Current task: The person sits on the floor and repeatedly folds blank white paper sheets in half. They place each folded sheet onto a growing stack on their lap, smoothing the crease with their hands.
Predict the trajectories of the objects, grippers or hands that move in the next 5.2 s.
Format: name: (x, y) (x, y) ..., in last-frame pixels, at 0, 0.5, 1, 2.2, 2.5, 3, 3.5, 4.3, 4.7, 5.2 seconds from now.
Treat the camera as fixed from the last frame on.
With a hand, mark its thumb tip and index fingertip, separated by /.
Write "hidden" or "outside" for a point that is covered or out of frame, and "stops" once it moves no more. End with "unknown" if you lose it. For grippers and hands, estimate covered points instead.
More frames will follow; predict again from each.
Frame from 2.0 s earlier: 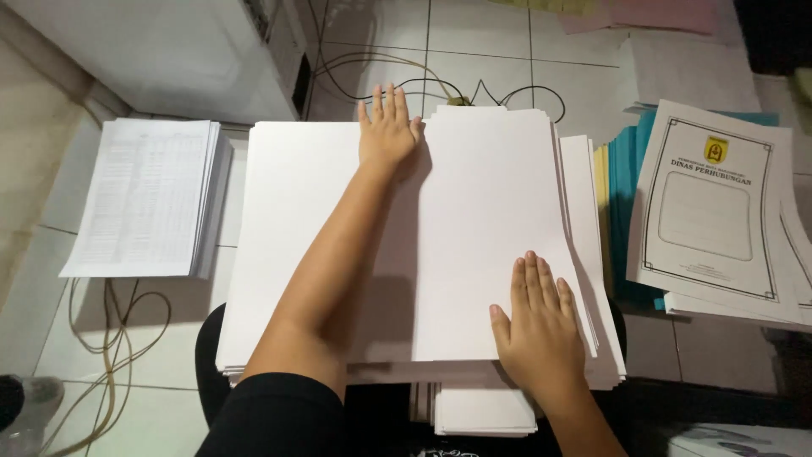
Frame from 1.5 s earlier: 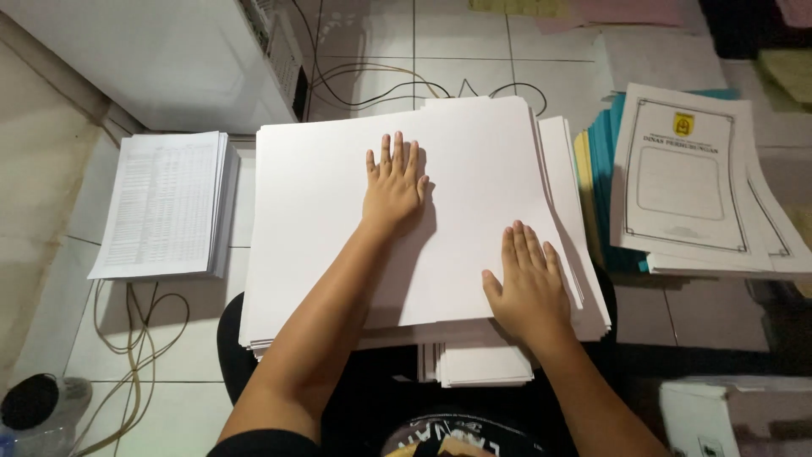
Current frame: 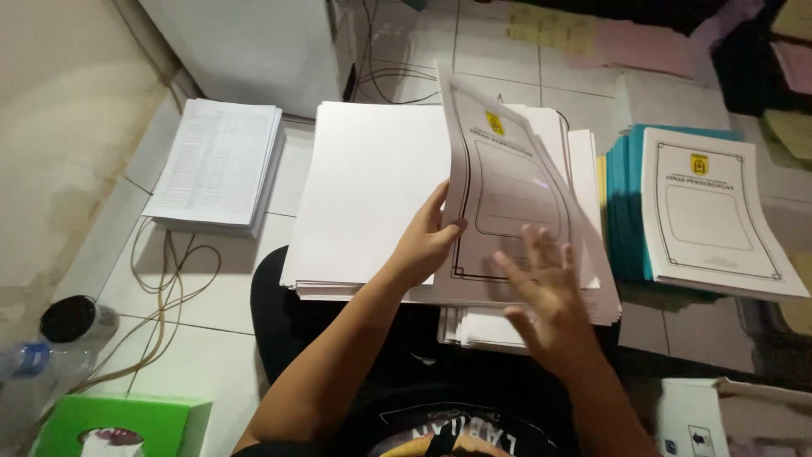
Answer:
white printed folder with yellow emblem: (510, 193) (521, 165) (516, 199) (522, 190) (511, 181) (443, 187) (452, 191) stops
left hand: (463, 219)/(453, 177) (419, 182)/(422, 157) (447, 227)/(444, 186) (452, 229)/(447, 190) (447, 218)/(446, 189) (461, 238)/(465, 184) (424, 213)/(421, 184) (416, 211)/(416, 182) (461, 245)/(456, 217) (472, 132)/(457, 108)
right hand: (505, 309)/(496, 254) (581, 231)/(597, 207) (578, 240)/(590, 218) (587, 193)/(535, 183) (471, 216)/(459, 209) (438, 249)/(443, 212) (433, 218)/(442, 188) (423, 236)/(427, 201) (521, 240)/(541, 214) (519, 240)/(539, 210)

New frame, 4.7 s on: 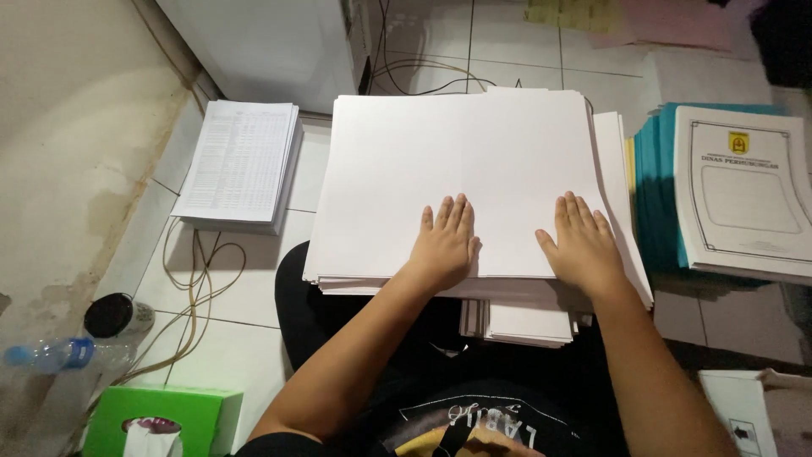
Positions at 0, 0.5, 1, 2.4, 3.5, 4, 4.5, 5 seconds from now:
white printed folder with yellow emblem: (466, 185) (465, 192) (457, 184) (381, 185) stops
white printed folder with yellow emblem: (742, 190) (742, 190) (742, 190) (653, 123) (531, 189) (529, 189) (527, 187) (533, 180)
left hand: (476, 238)/(470, 210) (485, 121)/(469, 98) (499, 208)/(485, 176) (524, 209)/(531, 181) (464, 206)/(460, 181) (471, 235)/(462, 180) (470, 235)/(464, 182) (472, 233)/(464, 191)
right hand: (539, 231)/(560, 203) (537, 231)/(557, 200) (538, 231)/(558, 203) (585, 225)/(592, 222) (593, 231)/(596, 208) (586, 233)/(616, 204) (588, 232)/(614, 200) (645, 183)/(610, 186)

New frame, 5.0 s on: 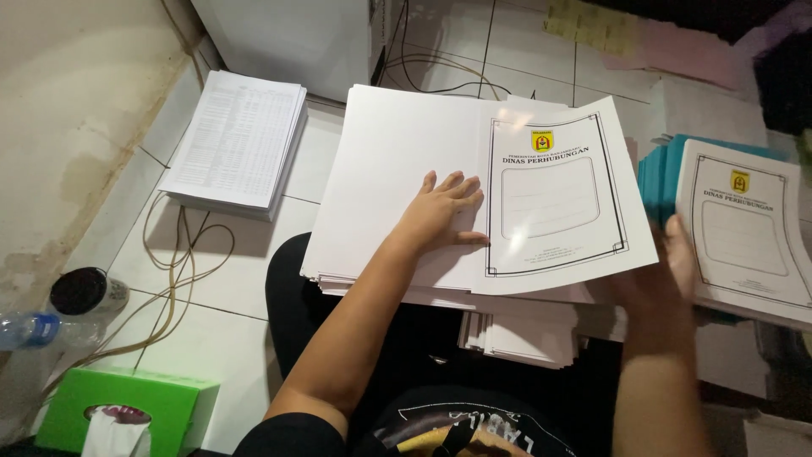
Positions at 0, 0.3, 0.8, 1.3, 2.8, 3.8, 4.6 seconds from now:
white printed folder with yellow emblem: (552, 197) (551, 190) (479, 196) (476, 198) (478, 196) (480, 196) (487, 198)
left hand: (486, 244)/(479, 199) (484, 214)/(486, 194) (345, 166)/(415, 158) (439, 222)/(432, 193) (488, 236)/(483, 206) (526, 259)/(521, 226) (531, 264)/(528, 229)
right hand: (673, 216)/(632, 213) (513, 220)/(517, 200) (469, 250)/(479, 216) (473, 255)/(476, 221) (532, 251)/(553, 225) (543, 248)/(558, 221) (676, 280)/(692, 282)

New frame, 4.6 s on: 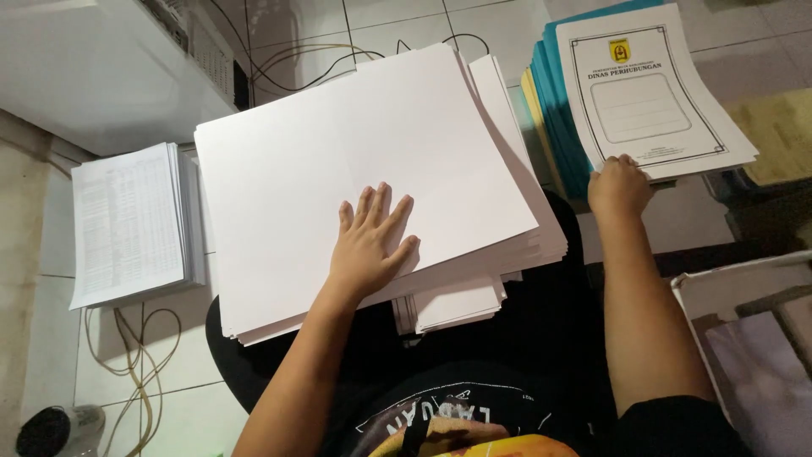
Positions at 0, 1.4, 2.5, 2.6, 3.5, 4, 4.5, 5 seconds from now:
white printed folder with yellow emblem: (362, 184) (273, 206) (273, 206) (273, 206) hidden hidden hidden hidden
white printed folder with yellow emblem: (644, 95) (415, 167) (405, 168) (410, 162) (349, 188) stops
left hand: (417, 235)/(410, 199) (352, 208)/(344, 178) (365, 223)/(353, 181) (363, 218)/(355, 179) (226, 235)/(179, 212) (319, 230)/(297, 203) stops
right hand: (595, 175)/(611, 170) (507, 185)/(513, 156) (494, 148)/(456, 139) (443, 183)/(426, 149) (361, 256)/(353, 223) (356, 253)/(357, 217) (321, 134)/(326, 106) (415, 225)/(428, 186)

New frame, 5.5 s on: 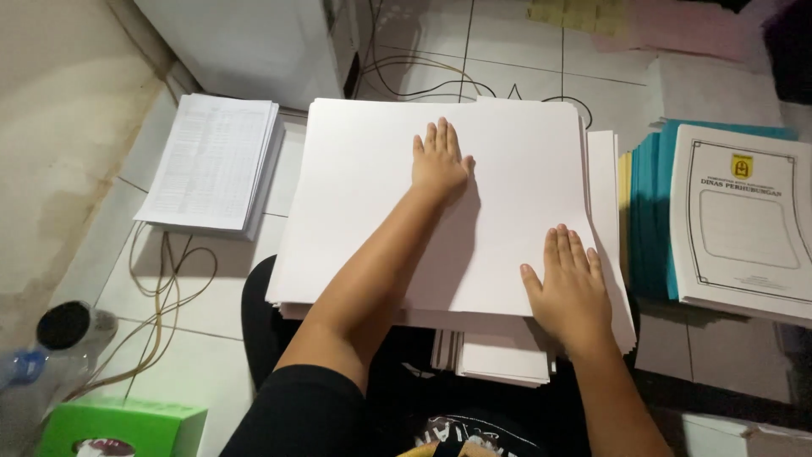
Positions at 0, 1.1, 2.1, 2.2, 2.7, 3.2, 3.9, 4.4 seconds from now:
white printed folder with yellow emblem: (441, 206) (436, 201) (364, 197) stops
white printed folder with yellow emblem: (746, 218) (746, 218) (724, 153) (577, 183) (580, 148) (527, 209) (525, 205) (536, 192)
left hand: (469, 157)/(450, 130) (503, 258)/(496, 222) (517, 260)/(526, 228) (496, 239)/(516, 211) (462, 214)/(472, 177) (445, 227)/(446, 191) (449, 244)/(445, 192) (445, 229)/(453, 195)
right hand: (524, 266)/(551, 238) (661, 251)/(657, 247) (651, 271)/(656, 259) (504, 326)/(514, 312) (638, 281)/(652, 256) (597, 271)/(603, 238) (588, 264)/(613, 234) (509, 228)/(480, 210)

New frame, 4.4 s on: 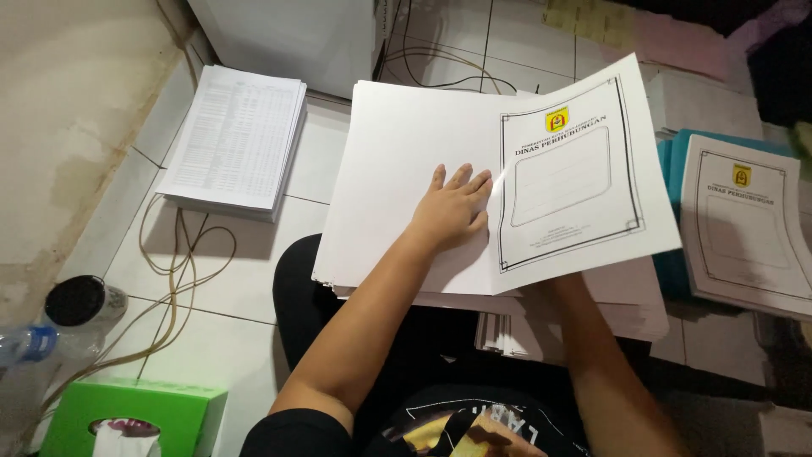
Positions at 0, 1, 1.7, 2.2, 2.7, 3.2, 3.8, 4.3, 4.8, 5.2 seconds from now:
white printed folder with yellow emblem: (568, 184) (492, 192) (494, 187) (488, 195) (487, 200) (484, 196) (489, 198) (479, 198) stops
left hand: (485, 215)/(491, 183) (484, 173)/(489, 146) (490, 174)/(490, 147) (504, 226)/(500, 195) (508, 154)/(502, 127) (509, 132)/(499, 103) (493, 241)/(482, 210) (483, 241)/(470, 206) (510, 207)/(495, 176) (523, 114)/(491, 92)
right hand: (562, 213)/(525, 197) (482, 247)/(486, 220) (478, 248)/(485, 215) (578, 260)/(606, 234) (575, 264)/(598, 235) (577, 267)/(598, 231) (491, 220)/(494, 185) (512, 117)/(539, 88) (584, 248)/(600, 222) (587, 246)/(601, 220)

